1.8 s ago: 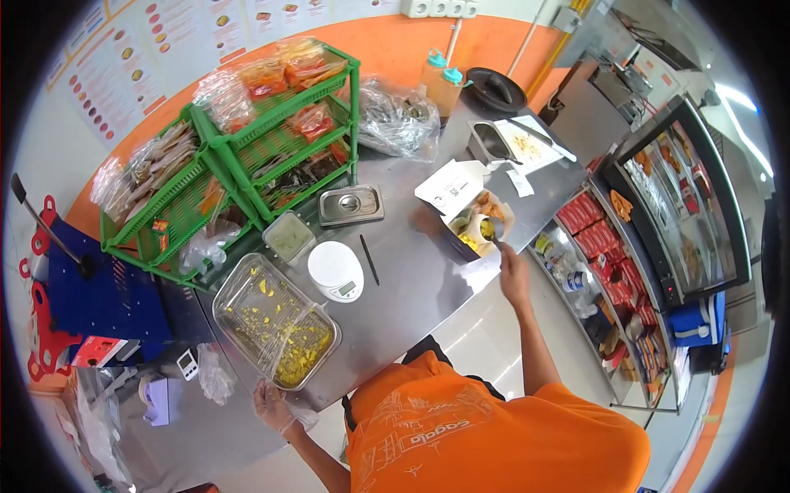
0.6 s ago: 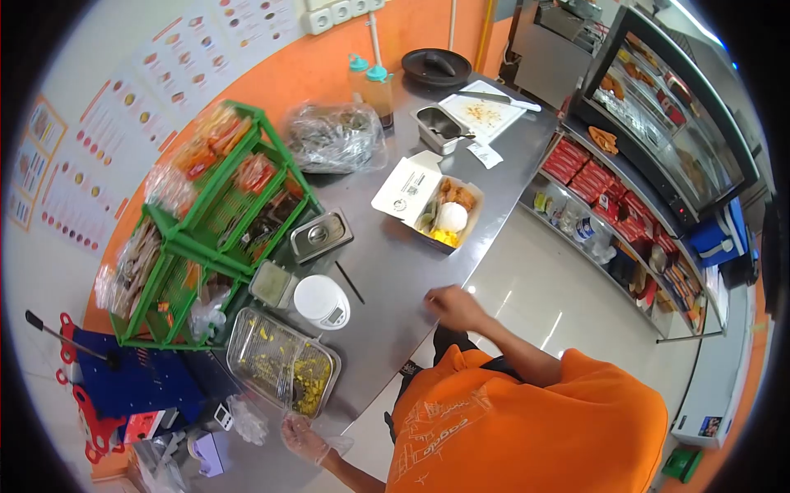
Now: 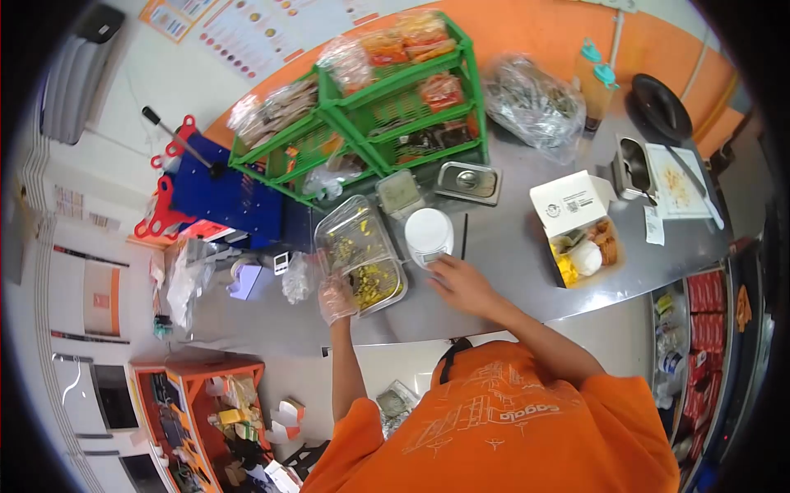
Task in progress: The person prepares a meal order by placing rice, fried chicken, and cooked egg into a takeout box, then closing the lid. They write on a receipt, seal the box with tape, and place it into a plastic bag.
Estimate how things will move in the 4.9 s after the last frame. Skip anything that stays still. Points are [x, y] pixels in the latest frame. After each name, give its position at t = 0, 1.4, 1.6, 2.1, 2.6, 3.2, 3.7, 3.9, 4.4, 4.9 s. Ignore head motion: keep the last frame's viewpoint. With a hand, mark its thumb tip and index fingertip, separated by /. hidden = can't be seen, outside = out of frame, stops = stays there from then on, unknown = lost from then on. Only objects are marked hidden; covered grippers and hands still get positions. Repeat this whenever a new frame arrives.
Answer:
metal tray of cooked egg: [360, 255] [352, 262] [351, 262] [359, 265] [361, 274] [366, 274] [351, 293] [351, 290] [347, 259] [340, 253]
clear plastic wrap: [359, 250] [335, 244] [331, 242] [330, 233] [351, 231] [325, 246] [360, 221] [367, 224] [378, 218] [378, 218]
left hand: [342, 277]/[340, 267] [366, 314]/[361, 307] [363, 316]/[359, 310] [363, 328]/[362, 320] [360, 335]/[356, 324] [316, 310]/[305, 305] [312, 336]/[304, 333] [310, 330]/[304, 330] [319, 305]/[315, 304] [345, 299]/[341, 299]
right hand: [433, 279]/[428, 263] [341, 204]/[342, 203] [337, 203]/[337, 201] [333, 199]/[327, 195] [357, 208]/[352, 202] [320, 234]/[317, 230] [355, 208]/[356, 208] [372, 235]/[374, 233] [500, 327]/[500, 315] [618, 276]/[613, 274]

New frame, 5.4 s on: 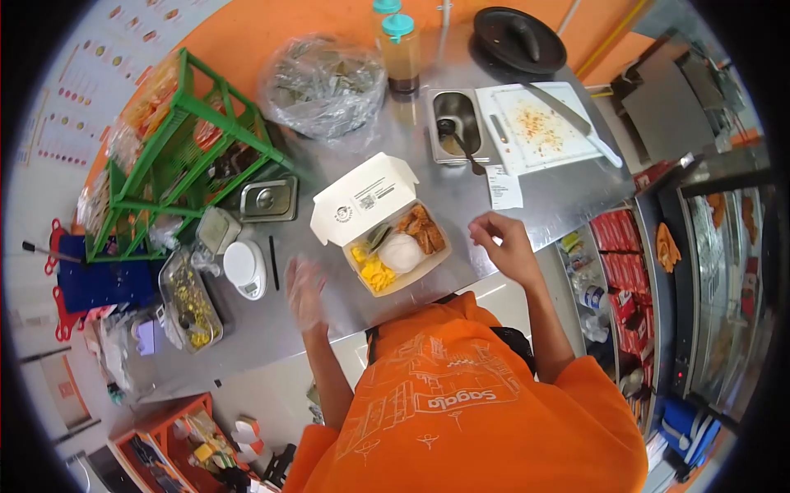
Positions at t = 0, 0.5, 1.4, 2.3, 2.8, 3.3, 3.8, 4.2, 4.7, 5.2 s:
left hand: [305, 266]/[295, 260] [331, 254]/[320, 234] [350, 253]/[358, 250] [337, 246]/[345, 243] [351, 253]/[353, 249] [352, 254]/[362, 253] [359, 261]/[362, 255] [393, 281]/[368, 241] [399, 288]/[389, 242] [413, 275]/[408, 231]
right hand: [468, 232]/[467, 231] [415, 195]/[414, 180] [431, 221]/[425, 218] [428, 215]/[431, 213] [432, 224]/[428, 221] [437, 233]/[429, 223] [435, 237]/[428, 221] [436, 265]/[418, 237] [436, 268]/[415, 245] [434, 267]/[416, 252]

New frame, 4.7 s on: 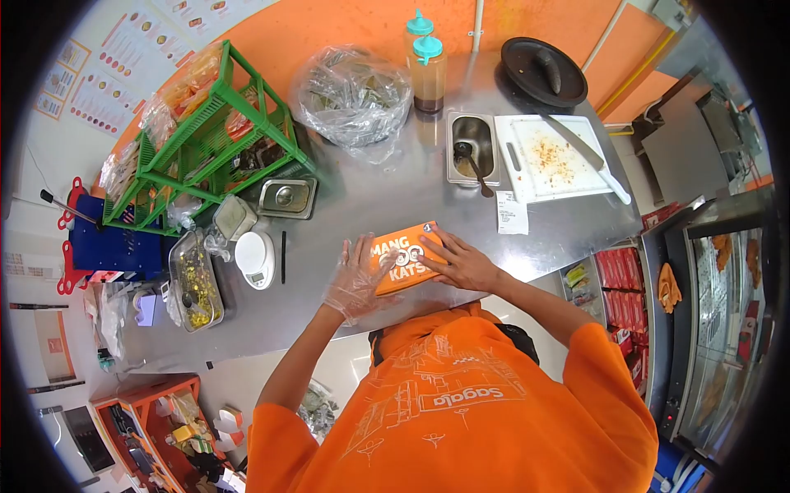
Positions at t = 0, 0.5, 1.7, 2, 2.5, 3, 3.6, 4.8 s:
orange takeout box: [402, 258] [402, 256] [385, 271] [378, 279] stops
black pen: [283, 256] [283, 256] [374, 216] [492, 231] [550, 225] [540, 238] stops
left hand: [399, 295]/[395, 250] [414, 285]/[415, 243] [383, 315]/[377, 286] [464, 285]/[468, 252] [507, 243]/[502, 213] stops
right hand: [436, 282]/[419, 257] [435, 280]/[420, 263] [372, 218]/[364, 216] [502, 239]/[504, 222] [545, 230]/[549, 218] [524, 218]/[516, 224] [513, 230]/[515, 232] [514, 233]/[517, 236]

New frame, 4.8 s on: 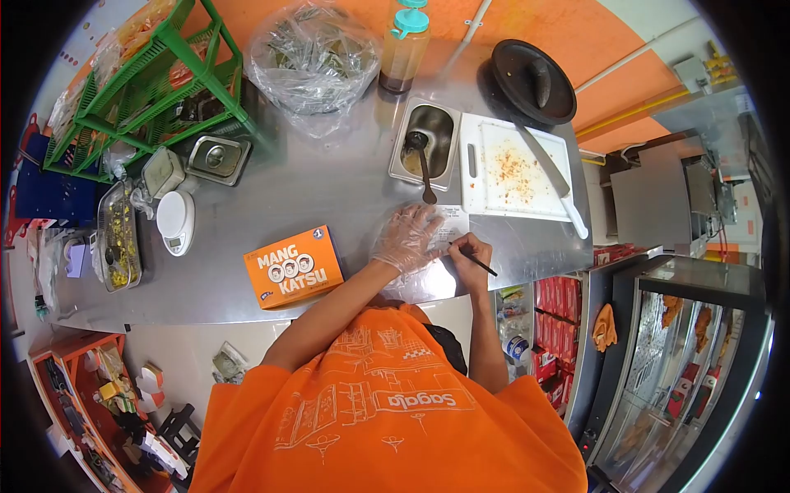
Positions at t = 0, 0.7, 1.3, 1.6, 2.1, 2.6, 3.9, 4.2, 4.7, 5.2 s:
orange takeout box: [294, 266] [294, 266] [294, 266] [299, 264] [300, 263] [301, 265] [292, 265] [293, 266] [291, 266] [262, 289]
black pen: [474, 259] [490, 219] [490, 219] [490, 219] [490, 219] [490, 219] [490, 219] [498, 272] [500, 224] [500, 224]
white paper receipt: [451, 226] [453, 230] [453, 230] [453, 230] [453, 230] [452, 223] [448, 229] [448, 229] [448, 229] [437, 214]
left hand: [441, 252]/[439, 218] [376, 213]/[378, 216] [258, 352]/[237, 278] [313, 309]/[287, 251] [309, 298]/[304, 257] [306, 299]/[312, 267] [312, 298]/[314, 264] [311, 298]/[314, 265] [308, 297]/[315, 269] [278, 322]/[280, 293]
right hand: [453, 244]/[455, 247] [377, 269]/[370, 248] [351, 155]/[360, 146] [334, 279]/[330, 232] [331, 293]/[307, 265] [419, 255]/[435, 238] [351, 285]/[336, 267] [487, 266]/[504, 261] [478, 238]/[487, 233] [448, 229]/[465, 221]

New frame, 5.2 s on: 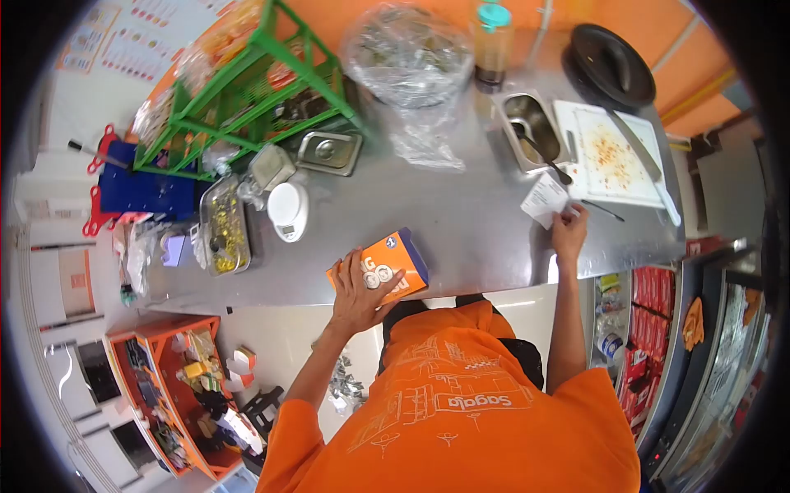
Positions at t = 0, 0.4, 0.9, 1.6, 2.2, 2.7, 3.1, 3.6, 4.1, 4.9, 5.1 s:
orange takeout box: [379, 271] [292, 337] [233, 391] [160, 322] [153, 285] stops
white paper receipt: [544, 200] [413, 242] [222, 314] [202, 274] stops
strip of clear tape: hidden hidden hidden hidden hidden [166, 262] [175, 266] [154, 294] stops
left hand: [397, 300]/[401, 272] [322, 348]/[306, 324] [249, 391]/[233, 381] [170, 327]/[161, 315] [157, 296]/[153, 284] [156, 296]/[152, 286] [153, 296]/[151, 290] [156, 297]/[152, 289] [158, 298]/[159, 292] [158, 298]/[154, 287] [155, 298]/[152, 292]
right hand: [555, 213]/[570, 206] [425, 255]/[422, 238] [211, 307]/[205, 303] [164, 267]/[168, 264] [163, 258]/[166, 258] [164, 263]/[168, 260] [175, 268]/[176, 268] [154, 292]/[154, 290] [162, 297]/[163, 294] [160, 294]/[161, 287] [158, 294]/[159, 286]

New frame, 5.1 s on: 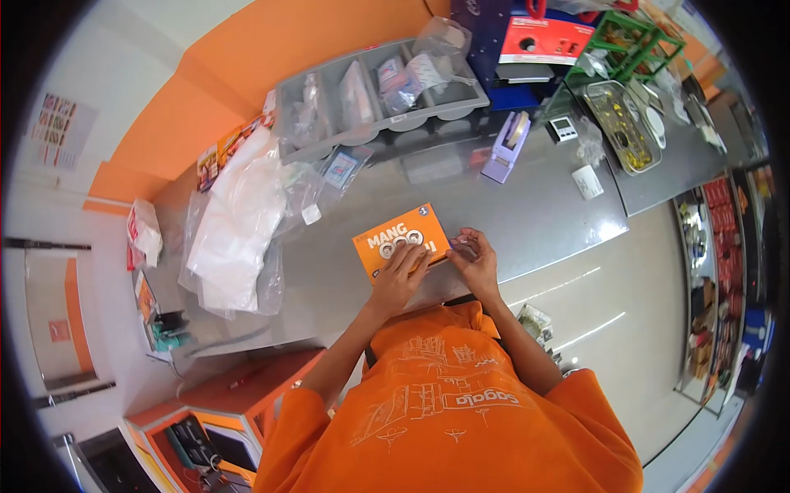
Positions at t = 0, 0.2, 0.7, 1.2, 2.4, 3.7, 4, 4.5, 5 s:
orange takeout box: [401, 243] [406, 242] [412, 237] [414, 238] [416, 235] [428, 234] stops
strip of clear tape: [457, 245] [455, 241] [448, 250] [431, 259] [424, 262] hidden hidden hidden hidden
translucent plastic bag: hidden hidden hidden hidden hidden [241, 191] [239, 190] [239, 236] [288, 210]
left hand: [425, 270]/[430, 250] [417, 271]/[426, 253] [418, 270]/[421, 257] [413, 274]/[407, 259] [411, 277]/[410, 266] [275, 210]/[263, 204] [263, 205]/[258, 203] [225, 262]/[216, 262] [287, 293]/[262, 284]
right hand: [449, 253]/[460, 231] [447, 250]/[457, 227] [450, 253]/[454, 235] [427, 265]/[438, 252] [421, 267]/[434, 259] [532, 241]/[528, 245] [518, 219]/[515, 224] [451, 216]/[451, 205] [317, 221]/[318, 214]

